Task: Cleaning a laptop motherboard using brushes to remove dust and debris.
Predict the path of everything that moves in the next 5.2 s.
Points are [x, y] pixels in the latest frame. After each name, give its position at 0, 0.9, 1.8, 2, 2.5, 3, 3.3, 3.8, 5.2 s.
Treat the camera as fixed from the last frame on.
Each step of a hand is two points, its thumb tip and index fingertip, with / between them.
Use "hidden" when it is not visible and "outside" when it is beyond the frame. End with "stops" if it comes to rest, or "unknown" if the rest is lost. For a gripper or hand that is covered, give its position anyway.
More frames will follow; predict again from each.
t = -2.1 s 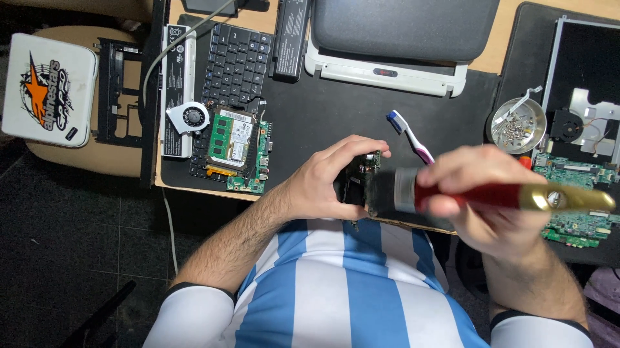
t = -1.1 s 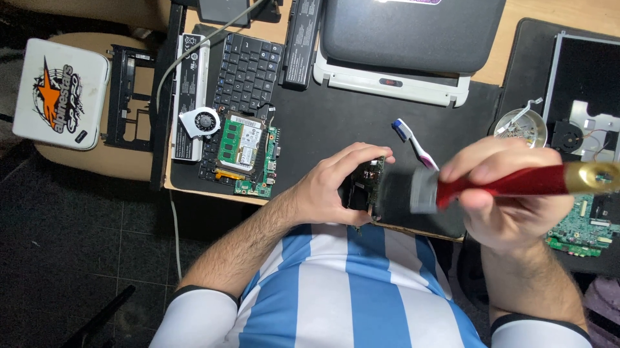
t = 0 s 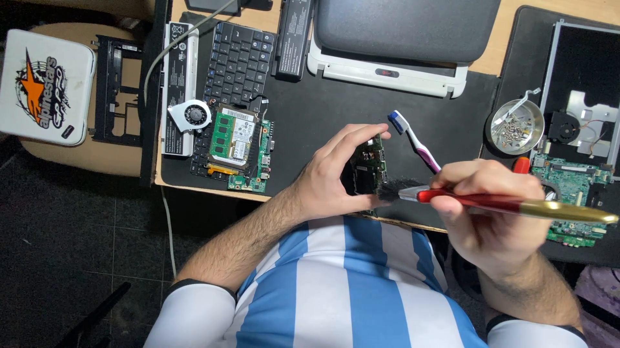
small green laptop motherboard: [366, 170] [364, 170] [366, 169] [366, 168] [386, 164] [396, 164] [391, 165] [379, 168] [377, 178]
red-handled paintbrush: [470, 200] [449, 190] [470, 171] [475, 183] [458, 104] [458, 89] stops
white and purple toothbrush: [418, 146] [418, 146] [418, 146] [418, 146] [418, 146] [418, 146] [418, 146] [427, 156] [425, 162]
left hand: [390, 197]/[384, 128] [383, 190]/[381, 130] [386, 192]/[382, 130] [387, 194]/[381, 131] [397, 187]/[399, 116] [398, 187]/[416, 127] [385, 162]/[364, 100] [354, 154]/[362, 148] [379, 155]/[372, 162]
right hand: [439, 202]/[454, 203] [421, 186]/[441, 185] [462, 161]/[474, 162] [460, 178]/[482, 172] [454, 117]/[440, 104] [415, 177]/[412, 143] [419, 173]/[418, 148] [427, 167]/[438, 153] [429, 170]/[421, 158]

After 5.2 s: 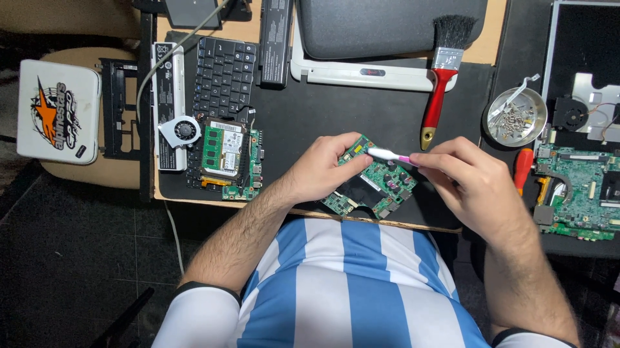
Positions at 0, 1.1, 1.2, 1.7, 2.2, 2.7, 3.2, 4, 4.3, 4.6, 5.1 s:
small green laptop motherboard: [368, 181] [370, 188] [372, 189] [372, 194] [366, 186] [361, 186] [364, 188] stops
white and purple toothbrush: [417, 161] [418, 169] [415, 167] [407, 169] [411, 169] [407, 169] stops
left hand: [368, 158]/[363, 164] [365, 168]/[368, 166] [366, 171]/[373, 166] [365, 173]/[373, 167] [355, 168]/[363, 164] [351, 169]/[356, 166] [356, 170]/[363, 163] [355, 172]/[363, 160] [356, 174]/[364, 162] [358, 177]/[366, 167] [352, 177]/[364, 167]
right hand: [422, 169]/[412, 158] [423, 172]/[412, 162] [421, 171]/[410, 161] [417, 172]/[404, 164] [418, 171]/[407, 164] [415, 171]/[404, 164] [414, 169]/[399, 163] [414, 165]/[405, 162] [414, 165]/[405, 161] [411, 169]/[405, 165] [413, 166]/[405, 160]

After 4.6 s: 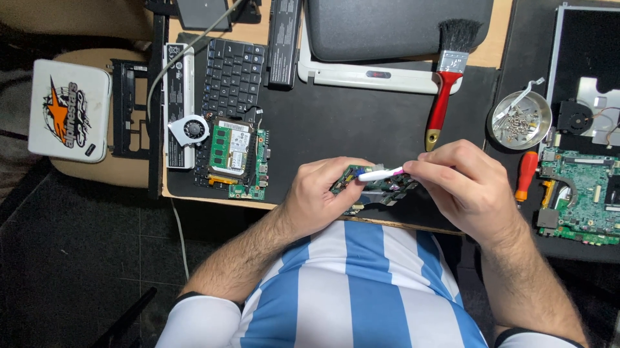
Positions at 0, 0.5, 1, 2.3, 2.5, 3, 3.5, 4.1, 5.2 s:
small green laptop motherboard: [372, 188] [373, 188] [364, 189] [356, 174] [362, 175] [360, 176] stops
red-handled paintbrush: [446, 85] [446, 85] [446, 85] [443, 175] [440, 153] [429, 156] [434, 155] [437, 162] [425, 172]
white and purple toothbrush: [408, 169] [411, 166] [433, 141] [381, 169] stops
left hand: [363, 177]/[371, 166] [357, 177]/[369, 167] [350, 170]/[355, 165] [353, 165]/[340, 171] [352, 163]/[339, 172] [350, 162]/[336, 172] [350, 163]/[347, 164] [349, 165]/[350, 160] [349, 166]/[353, 156]
right hand: [416, 169]/[409, 166] [417, 166]/[410, 160] [431, 146]/[429, 125] [427, 179]/[495, 168] [427, 150]/[476, 159] [414, 150]/[462, 155] [421, 147]/[466, 151] [436, 159]/[483, 158] [421, 171]/[465, 160]

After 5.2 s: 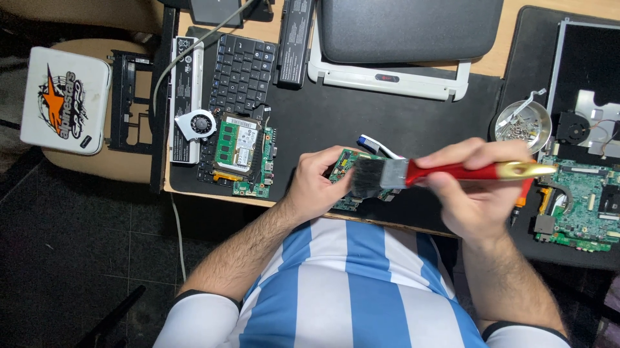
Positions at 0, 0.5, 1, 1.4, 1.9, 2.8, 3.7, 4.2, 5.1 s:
small green laptop motherboard: [365, 181] [366, 181] [369, 180] [372, 181] [366, 179] [381, 174] [368, 155] [364, 150] [365, 149]
red-handled paintbrush: [438, 174] [438, 173] [450, 119] [436, 131] [428, 130] stops
white and purple toothbrush: [402, 160] [402, 160] [402, 160] [402, 160] [412, 164] [448, 169] [430, 174] [434, 190] [431, 186]
left hand: [356, 166]/[361, 157] [359, 167]/[362, 158] [359, 169]/[362, 158] [360, 172]/[362, 151] [345, 163]/[347, 163] [402, 165]/[376, 123] [389, 185]/[378, 122] [392, 182]/[387, 127] [393, 172]/[395, 148]
right hand: [432, 173]/[476, 164] [433, 172]/[477, 163] [469, 152]/[455, 141] [449, 156]/[438, 148] [419, 174]/[415, 148] [412, 171]/[417, 164] [400, 184]/[404, 174] [416, 200]/[422, 179] [422, 205]/[417, 183]

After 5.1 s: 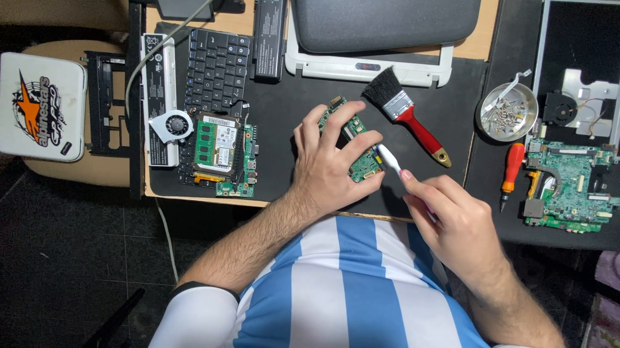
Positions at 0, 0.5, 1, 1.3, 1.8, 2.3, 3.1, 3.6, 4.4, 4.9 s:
red-handled paintbrush: [410, 120] [410, 120] [410, 120] [410, 120] [410, 120] [410, 120] [410, 120] [410, 120] [484, 160] [460, 167]
white and purple toothbrush: [410, 182] [408, 182] [409, 185] [410, 189] [402, 179] [405, 184] [409, 191] [441, 121] stops
right hand: [409, 197]/[402, 176] [408, 202]/[402, 188] [411, 204]/[405, 191] [412, 208]/[407, 195] [403, 198]/[396, 187] [406, 205]/[400, 193] [408, 211]/[402, 196] [438, 125]/[444, 107] [500, 168]/[516, 157] [442, 160]/[497, 163]

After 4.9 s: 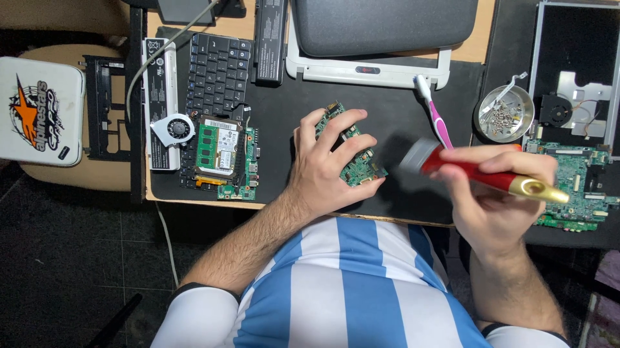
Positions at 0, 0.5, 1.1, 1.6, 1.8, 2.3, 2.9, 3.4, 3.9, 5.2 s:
small green laptop motherboard: [349, 149] [347, 149] [350, 148] [356, 151] [355, 151] [357, 154] [357, 157] [361, 154] [367, 160] [362, 159]
red-handled paintbrush: [460, 167] [462, 173] [481, 172] [479, 174] [471, 157] [452, 160] [483, 204] [480, 167] [505, 176] [414, 147]
left hand: [380, 173]/[371, 146] [380, 173]/[372, 148] [378, 175]/[374, 148] [382, 180]/[379, 151] [380, 182]/[378, 150] [388, 191]/[376, 167] [387, 184]/[382, 140] [386, 190]/[368, 124] [389, 199]/[367, 111] [387, 193]/[376, 142]
right hand: [442, 161]/[497, 163] [443, 167]/[489, 167] [465, 164]/[518, 174] [464, 167]/[517, 175] [459, 153]/[497, 163] [445, 154]/[481, 142] [484, 207]/[536, 195] [512, 182]/[526, 172] [520, 192]/[556, 178] [407, 188]/[415, 165]

